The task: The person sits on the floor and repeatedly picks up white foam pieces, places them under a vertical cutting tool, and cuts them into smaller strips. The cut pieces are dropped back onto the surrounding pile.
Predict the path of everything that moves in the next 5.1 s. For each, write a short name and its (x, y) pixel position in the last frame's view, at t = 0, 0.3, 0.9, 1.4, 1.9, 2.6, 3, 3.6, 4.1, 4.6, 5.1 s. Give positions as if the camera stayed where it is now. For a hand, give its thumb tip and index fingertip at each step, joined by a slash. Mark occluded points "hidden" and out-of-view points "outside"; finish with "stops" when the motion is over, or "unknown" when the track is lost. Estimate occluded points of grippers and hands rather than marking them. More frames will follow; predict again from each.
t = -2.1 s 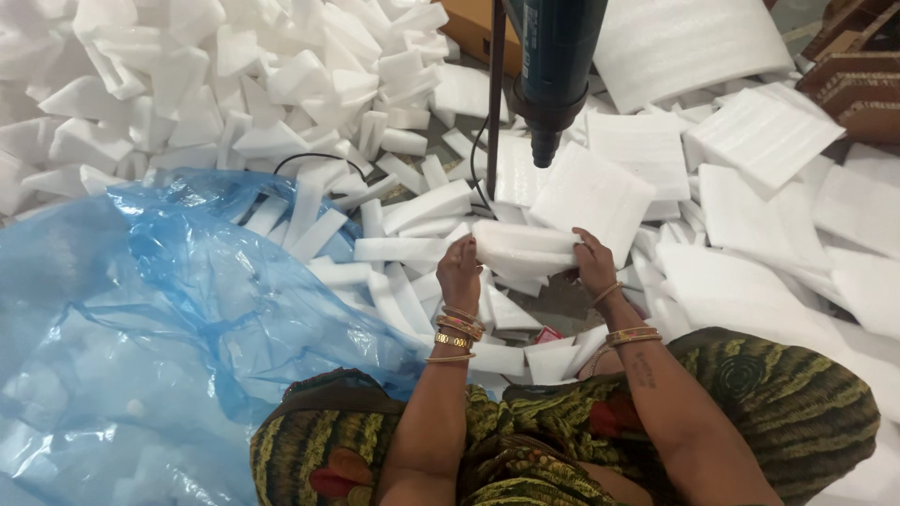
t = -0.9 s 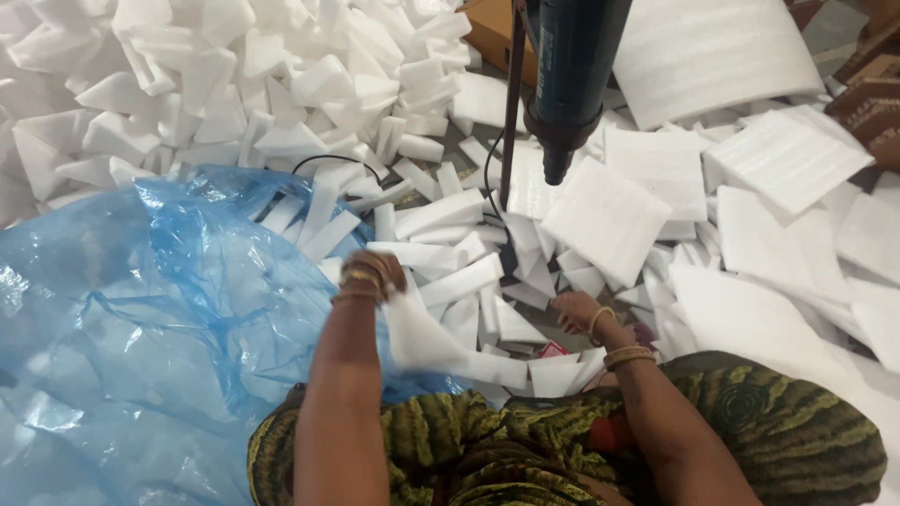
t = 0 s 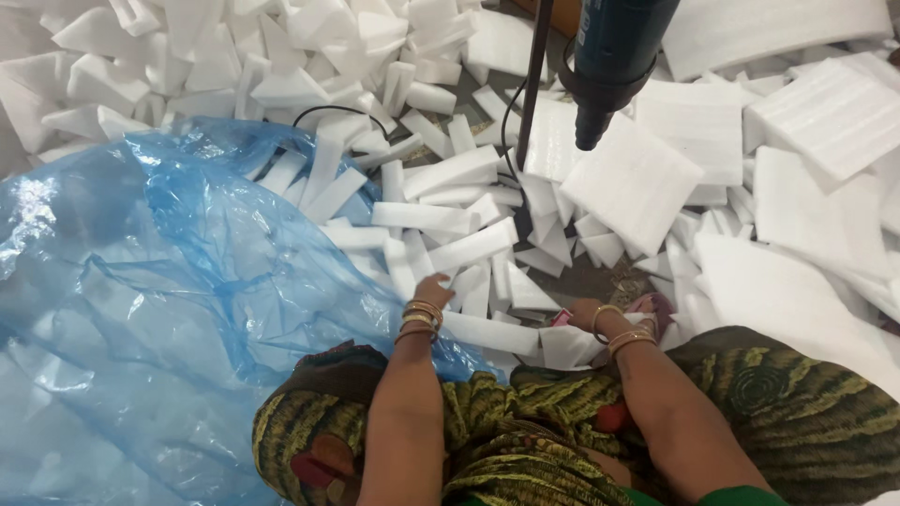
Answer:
white foam strip: (489, 333) (508, 338) (506, 319) (507, 312) (487, 234) (525, 272) (521, 272) (498, 271) (493, 277) (499, 279) (518, 275)
white foam triangle: (527, 291) (527, 291) (523, 286) (543, 276) (541, 236) (546, 249) (551, 241) (542, 239) (544, 251) (543, 247) (550, 238)
left hand: (456, 291)/(450, 275) (485, 344)/(486, 310) (483, 360)/(495, 339) (476, 333)/(478, 320) (477, 245)/(461, 212) (497, 229)/(499, 224) (503, 230)/(498, 214) (492, 222)/(486, 204) (488, 224)/(488, 207) (498, 225)/(500, 205) (510, 226)/(512, 204)
right hand: (561, 322)/(563, 317) (550, 350)/(546, 324) (522, 307)/(535, 279) (542, 290)/(555, 280) (547, 237)/(538, 224) (547, 246)/(543, 219) (557, 237)/(548, 223) (571, 245)/(560, 240) (570, 243)/(560, 230) (561, 246)/(555, 213) (565, 240)/(556, 205)

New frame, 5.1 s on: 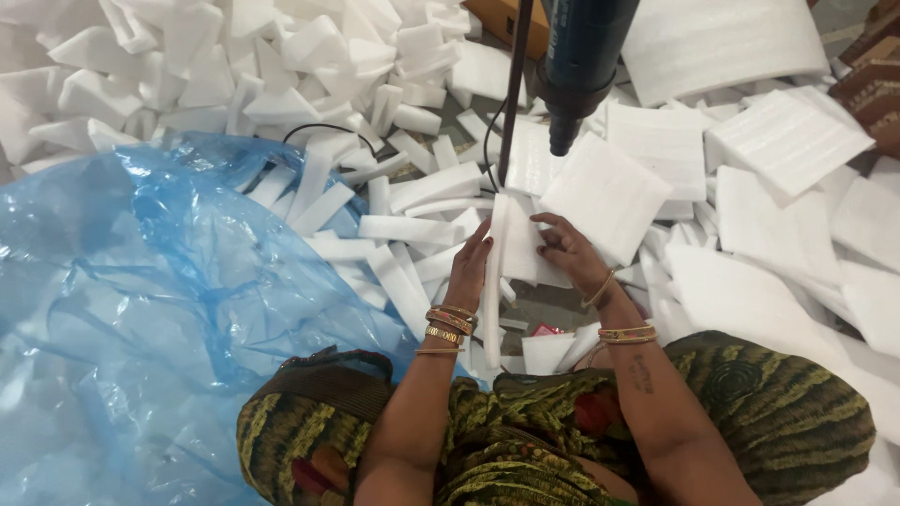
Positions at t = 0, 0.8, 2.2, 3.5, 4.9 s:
white foam strip: (494, 278) (540, 237) (408, 250) (446, 266) (526, 289)
white foam triangle: (526, 250) (573, 201) (453, 259) (484, 286) (557, 321)
white foam triangle: hidden hidden hidden (515, 352) (574, 265)
left hand: (490, 241)/(491, 221) (540, 184)/(544, 167) (410, 242)/(387, 229) (438, 252)/(435, 236) (531, 274)/(524, 241)
right hand: (541, 255)/(533, 221) (587, 196)/(575, 167) (510, 292)/(509, 293) (524, 347)/(527, 322) (586, 265)/(586, 234)

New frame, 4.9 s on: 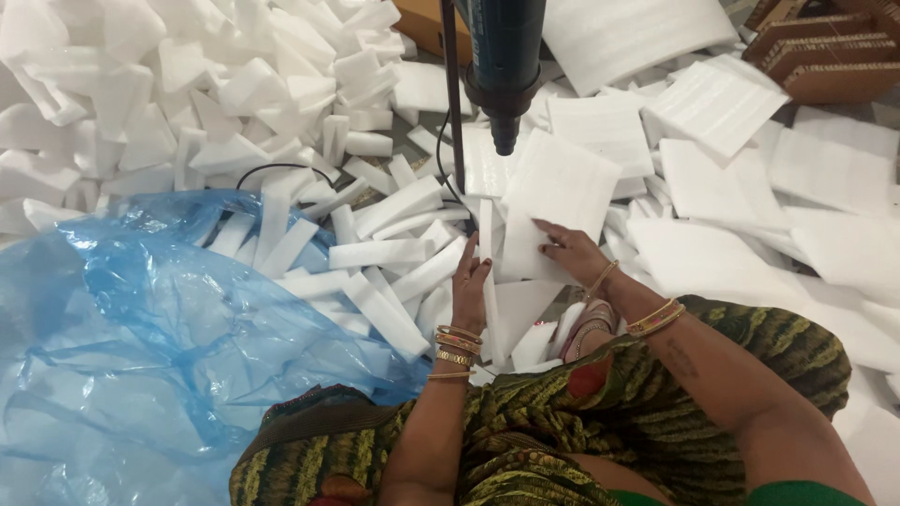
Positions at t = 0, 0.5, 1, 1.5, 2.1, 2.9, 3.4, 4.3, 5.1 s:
white foam strip: (488, 281) (501, 286) (508, 250) (508, 240) (503, 304) (510, 305) (514, 293) (534, 286) (495, 211)
white foam triangle: (522, 306) (531, 309) (540, 281) (541, 259) (536, 314) (501, 305) (494, 288) (510, 292) (474, 210)
white foam triangle: (529, 250) (528, 251) (535, 223) (532, 200) (517, 258) (487, 255) (503, 244) (522, 269) (487, 191)
left hand: (490, 266)/(478, 236) (497, 267)/(490, 233) (498, 227)/(497, 208) (493, 206)/(495, 182) (493, 274)/(484, 247) (514, 290)/(520, 273) (490, 276)/(457, 242) (507, 275)/(496, 239) (467, 174)/(465, 148)
right hand: (540, 248)/(535, 219) (541, 251)/(528, 223) (546, 219)/(530, 196) (543, 190)/(525, 171) (527, 252)/(508, 228) (539, 241)/(520, 215) (540, 221)/(544, 200) (521, 239)/(509, 233) (496, 157)/(483, 155)

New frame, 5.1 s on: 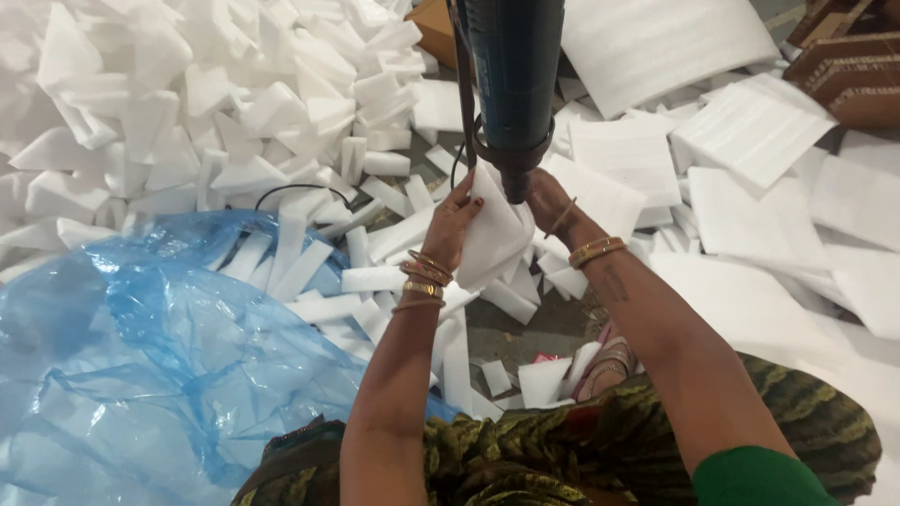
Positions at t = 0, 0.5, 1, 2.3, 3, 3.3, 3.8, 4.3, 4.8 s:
white foam strip: (512, 239) (545, 315) (556, 342) (531, 298) (548, 308) (532, 257) (524, 250) (544, 329) (550, 340)
white foam triangle: (489, 238) (525, 318) (538, 348) (503, 304) (523, 312) (507, 265) (502, 255) (524, 332) (529, 344)
white foam triangle: (503, 218) (536, 299) (547, 325) (519, 277) (538, 288) (522, 241) (514, 233) (535, 311) (540, 323)
left hand: (482, 202)/(481, 173) (519, 288)/(513, 256) (536, 320)/(530, 279) (493, 297)/(480, 255) (519, 301)/(511, 260) (504, 240)/(501, 206) (497, 229)/(492, 198) (520, 311)/(514, 271) (526, 320)/(522, 278)
right hand: (514, 182)/(500, 179) (534, 257)/(513, 237) (548, 262)/(521, 246) (546, 256)/(539, 234) (546, 257)/(531, 245) (538, 205)/(516, 201) (524, 199)/(508, 184) (537, 273)/(516, 255) (537, 262)/(510, 250)

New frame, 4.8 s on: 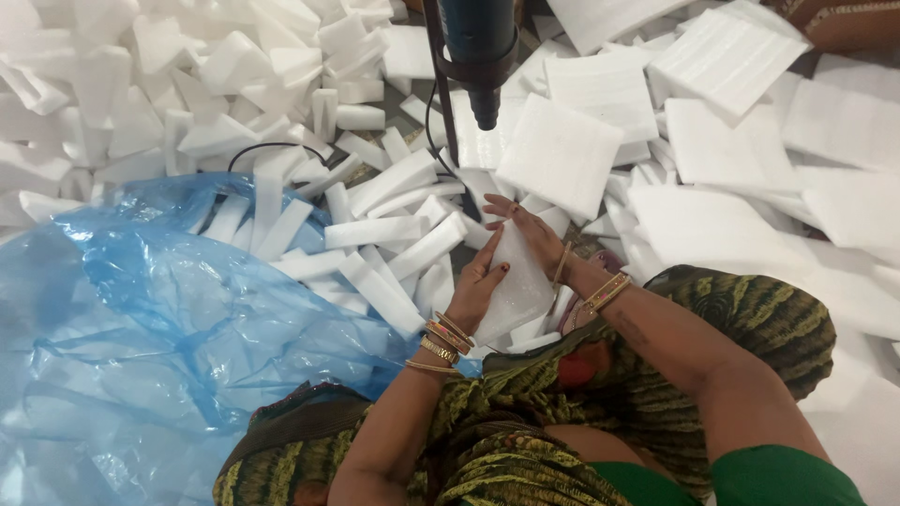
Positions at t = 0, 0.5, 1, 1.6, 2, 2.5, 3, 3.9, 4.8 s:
white foam strip: (532, 285) (535, 287) (498, 272) (374, 172) hidden hidden hidden hidden hidden
white foam triangle: (512, 291) (513, 291) (484, 276) (367, 175) hidden hidden hidden hidden hidden
white foam triangle: (522, 270) (525, 270) (493, 259) (370, 161) hidden hidden hidden hidden hidden
white foam strip: (426, 246) (426, 246) (426, 246) (426, 246) (426, 246) (429, 256) (427, 265) (445, 262) (455, 294)
white foam triangle: hidden hidden hidden hidden hidden (532, 229) (530, 226) (555, 250) (481, 246)
left hand: (508, 268)/(502, 227) (507, 266)/(509, 232) (484, 255)/(484, 235) (361, 136)/(325, 113) (369, 159)/(370, 144) (451, 280)/(426, 249) (451, 292)/(442, 268) (416, 230)/(409, 218) (437, 229)/(433, 206)
right hand: (514, 208)/(488, 199) (538, 172)/(504, 181) (520, 234)/(514, 239) (537, 293)/(534, 282) (543, 285)/(541, 272) (534, 251)/(540, 214) (545, 257)/(537, 236) (561, 249)/(566, 240) (494, 251)/(479, 232)

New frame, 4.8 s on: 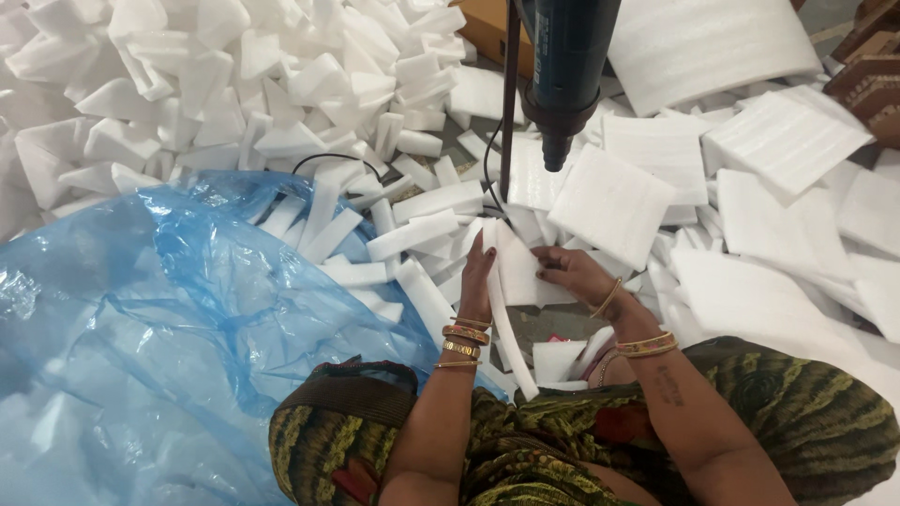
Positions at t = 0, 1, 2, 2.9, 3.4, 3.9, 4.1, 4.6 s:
white foam strip: (501, 309) (499, 307) (547, 235) (486, 292) (442, 263) (449, 261) (449, 262) (464, 277)
white foam triangle: (526, 271) (528, 270) (569, 209) (508, 259) (483, 273) (498, 276) (494, 278) (492, 302)
white foam triangle: (555, 360) (555, 360) (555, 360) (555, 360) (555, 360) (534, 384) (538, 360) (555, 244)
left hand: (487, 249)/(484, 229) (483, 252)/(487, 237) (521, 173)/(541, 176) (473, 246)/(470, 226) (441, 252)/(432, 235) (442, 248)/(439, 233) (443, 245)/(439, 232) (464, 255)/(453, 240)
right hand: (538, 277)/(526, 258) (536, 269)/(529, 246) (572, 198)/(566, 175) (520, 262)/(513, 232) (518, 277)/(517, 253) (540, 373)/(534, 358) (559, 337)/(538, 336) (571, 234)/(569, 229)

